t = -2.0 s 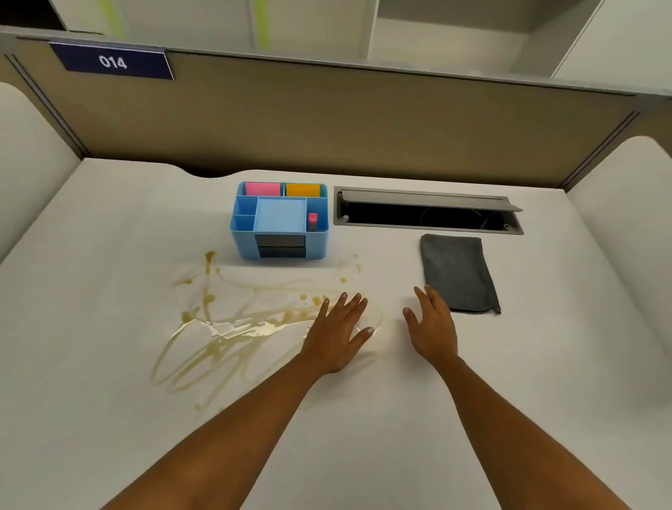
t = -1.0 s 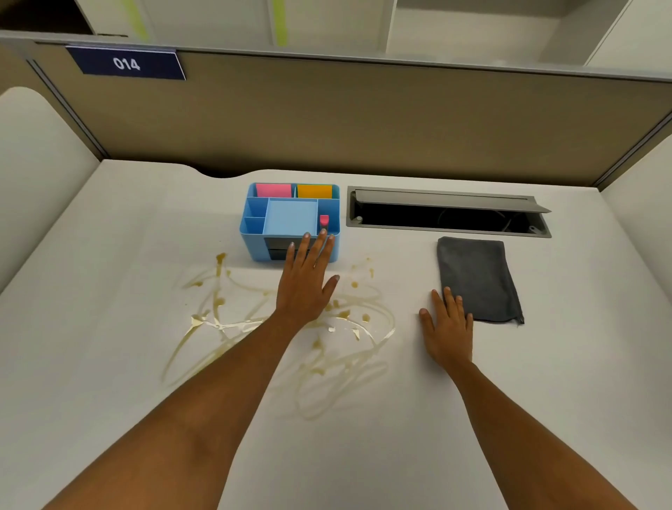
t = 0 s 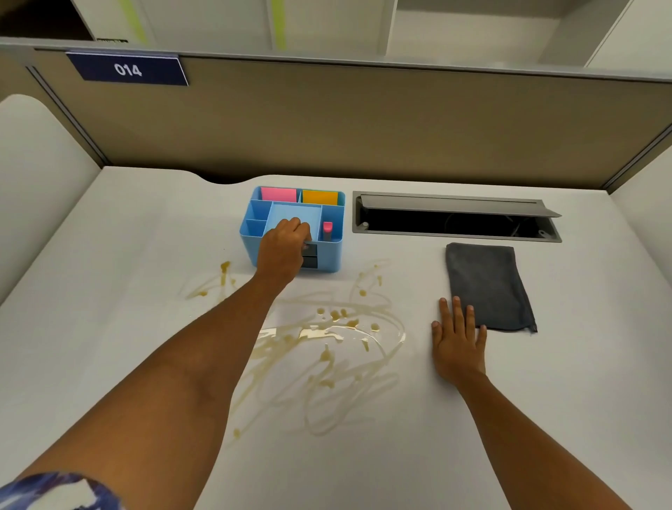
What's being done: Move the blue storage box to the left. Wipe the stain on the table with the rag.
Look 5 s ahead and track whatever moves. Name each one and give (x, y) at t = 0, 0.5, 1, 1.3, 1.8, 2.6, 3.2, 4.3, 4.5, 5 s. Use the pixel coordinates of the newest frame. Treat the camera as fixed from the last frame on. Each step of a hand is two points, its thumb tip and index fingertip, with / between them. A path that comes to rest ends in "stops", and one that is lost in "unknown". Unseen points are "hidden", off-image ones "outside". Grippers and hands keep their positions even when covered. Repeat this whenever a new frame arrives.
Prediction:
blue storage box: (294, 228) (223, 221) (86, 247) (58, 264) (54, 272) (32, 275) (49, 276) stops
dark gray rag: (489, 287) (489, 287) (489, 287) (489, 287) (489, 287) (489, 287) (489, 287) (487, 287) (479, 308) (462, 406)
left hand: (306, 245)/(302, 238) (236, 238)/(227, 229) (112, 259)/(98, 248) (84, 277)/(70, 264) (80, 290)/(70, 277) (80, 272)/(53, 255) (285, 306)/(272, 258) (386, 337)/(386, 292) (383, 344)/(384, 301) (382, 380)/(385, 334)
right hand: (438, 323)/(450, 300) (437, 323)/(447, 300) (436, 322)/(446, 300) (436, 320)/(446, 299) (295, 298)/(299, 271) (222, 306)/(225, 277) (320, 294)/(331, 264) (478, 324)/(474, 329) (470, 350)/(467, 359) (435, 438)/(451, 413)

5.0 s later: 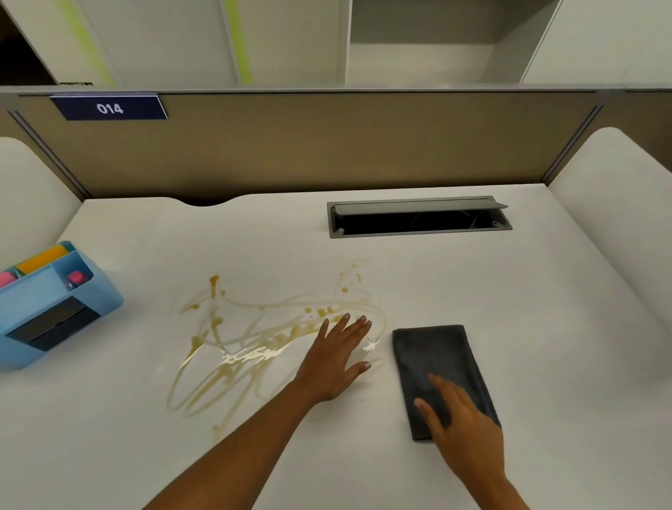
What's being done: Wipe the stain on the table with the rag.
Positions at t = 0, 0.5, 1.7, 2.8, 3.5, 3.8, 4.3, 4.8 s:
dark gray rag: (443, 379) (443, 366) (390, 333) (382, 359) (374, 357) (406, 324) (366, 351) (330, 330)
left hand: (369, 360)/(367, 319) (360, 362)/(353, 327) (348, 341)/(342, 311) (315, 323)/(309, 296) (309, 333)/(302, 307) (282, 348)/(278, 320) (221, 356)/(217, 330) (167, 361)/(166, 336)
right hand: (420, 403)/(432, 381) (400, 343)/(421, 319) (353, 327)/(353, 309) (349, 372)/(338, 351) (346, 370)/(337, 349) (372, 322)/(371, 302) (336, 359)/(330, 335) (296, 337)/(292, 317)

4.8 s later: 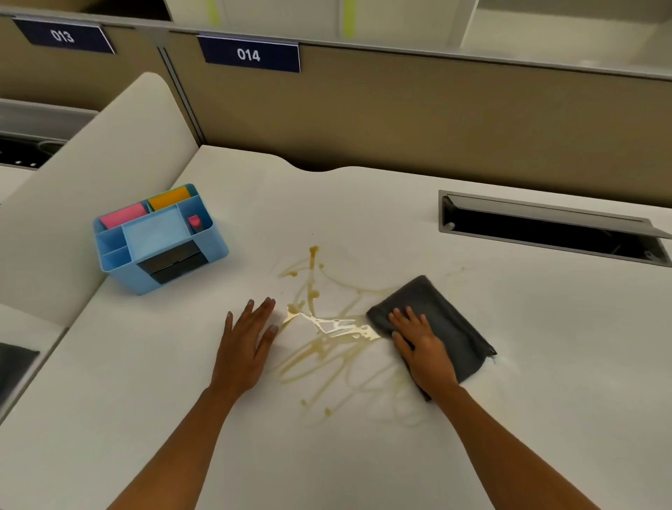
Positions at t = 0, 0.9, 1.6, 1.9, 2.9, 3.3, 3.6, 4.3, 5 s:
dark gray rag: (432, 334) (457, 355) (467, 328) (467, 279) (355, 307) (420, 280) (348, 305) (332, 256) (360, 267)
left hand: (273, 326)/(270, 299) (251, 314)/(247, 289) (251, 313)/(248, 287) (251, 312)/(249, 286) (251, 312)/(249, 287) (251, 312)/(249, 287) (251, 312)/(248, 287) (247, 311)/(247, 286) (243, 312)/(243, 287)
right hand: (395, 332)/(393, 310) (425, 348)/(424, 323) (431, 319)/(432, 298) (430, 266)/(432, 254) (330, 326)/(321, 310) (388, 281)/(380, 265) (322, 322)/(312, 307) (299, 257)/(298, 245) (328, 265)/(329, 254)

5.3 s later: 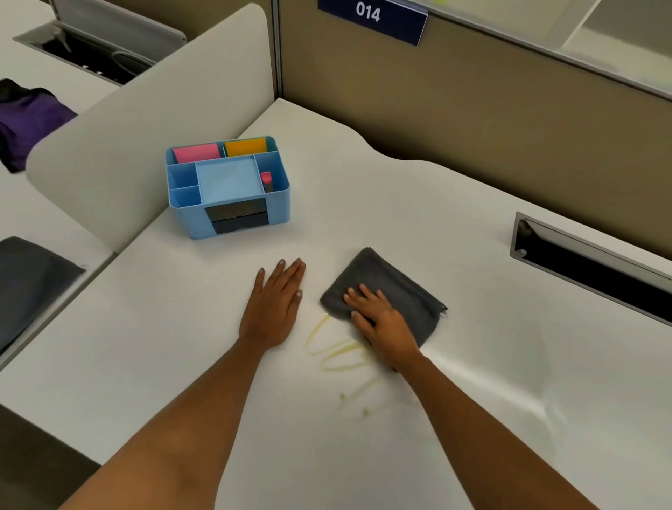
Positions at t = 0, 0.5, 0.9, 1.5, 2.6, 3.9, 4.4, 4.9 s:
dark gray rag: (383, 305) (416, 305) (398, 340) (336, 350) (462, 398) (442, 446) (416, 402) (561, 448)
left hand: (296, 291)/(299, 265) (266, 318)/(271, 291) (268, 317)/(274, 291) (264, 318)/(272, 293) (267, 323)/(275, 298) (311, 340)/(320, 312) (376, 358)/(384, 326) (381, 353)/(388, 324)
right hand: (356, 315)/(348, 297) (380, 296)/(381, 279) (372, 362)/(360, 340) (306, 378)/(297, 352) (435, 411)/(428, 382) (409, 474)/(399, 441) (371, 412)/(372, 383) (520, 438)/(521, 412)

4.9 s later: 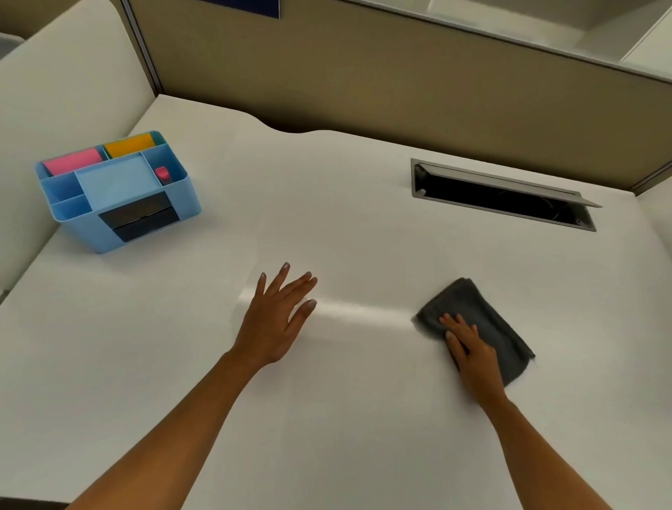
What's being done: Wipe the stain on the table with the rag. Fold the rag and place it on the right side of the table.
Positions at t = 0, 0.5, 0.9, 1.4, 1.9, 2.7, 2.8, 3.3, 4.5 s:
dark gray rag: (475, 331) (427, 345) (443, 269) (385, 262) (261, 254) (350, 319) (340, 363) (487, 336) (447, 350)
left hand: (312, 300)/(314, 275) (337, 299)/(341, 276) (346, 289)/(349, 266) (251, 298)/(253, 273) (207, 308)/(202, 279) (296, 301)/(301, 275) (316, 302)/(320, 274) (376, 328)/(382, 299) (404, 299)/(395, 296)
right hand: (446, 336)/(442, 315) (410, 368)/(399, 345) (402, 266)/(401, 251) (362, 273)/(354, 261) (233, 277)/(228, 267) (322, 348)/(314, 333) (318, 394)/(306, 376) (449, 334)/(444, 319) (468, 353)/(468, 349)

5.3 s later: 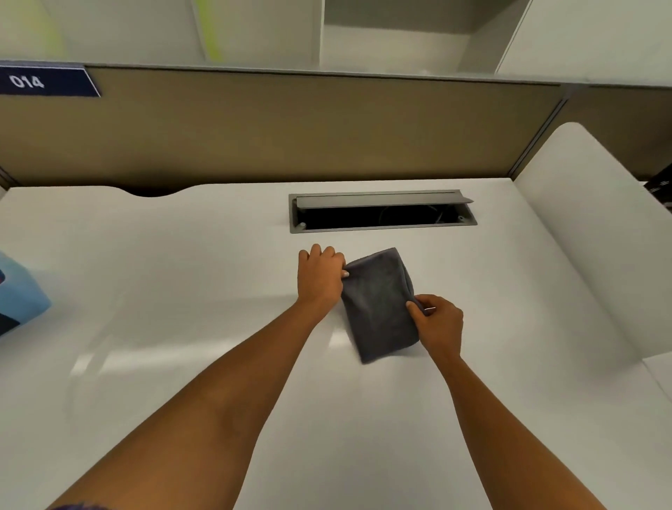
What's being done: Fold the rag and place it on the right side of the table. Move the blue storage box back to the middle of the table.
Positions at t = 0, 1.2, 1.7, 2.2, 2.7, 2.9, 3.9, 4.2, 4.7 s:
blue storage box: (15, 294) (15, 294) (15, 294) (15, 294) (15, 294) (15, 294) (36, 293) (53, 301) (148, 258)
dark gray rag: (380, 305) (390, 280) (395, 268) (396, 268) (398, 259) stops
left hand: (348, 265)/(341, 260) (393, 298)/(391, 267) (394, 289)/(394, 256) (370, 287)/(364, 259) (224, 315)/(212, 285) (137, 324)/(119, 294) outside outside (45, 301)/(36, 283)
right hand: (412, 298)/(417, 298) (404, 292)/(405, 270) (406, 279)/(407, 258) (401, 279)/(402, 258) (246, 311)/(246, 281) (171, 329)/(168, 296) (19, 314)/outside (14, 314)/outside (114, 265)/(112, 253)

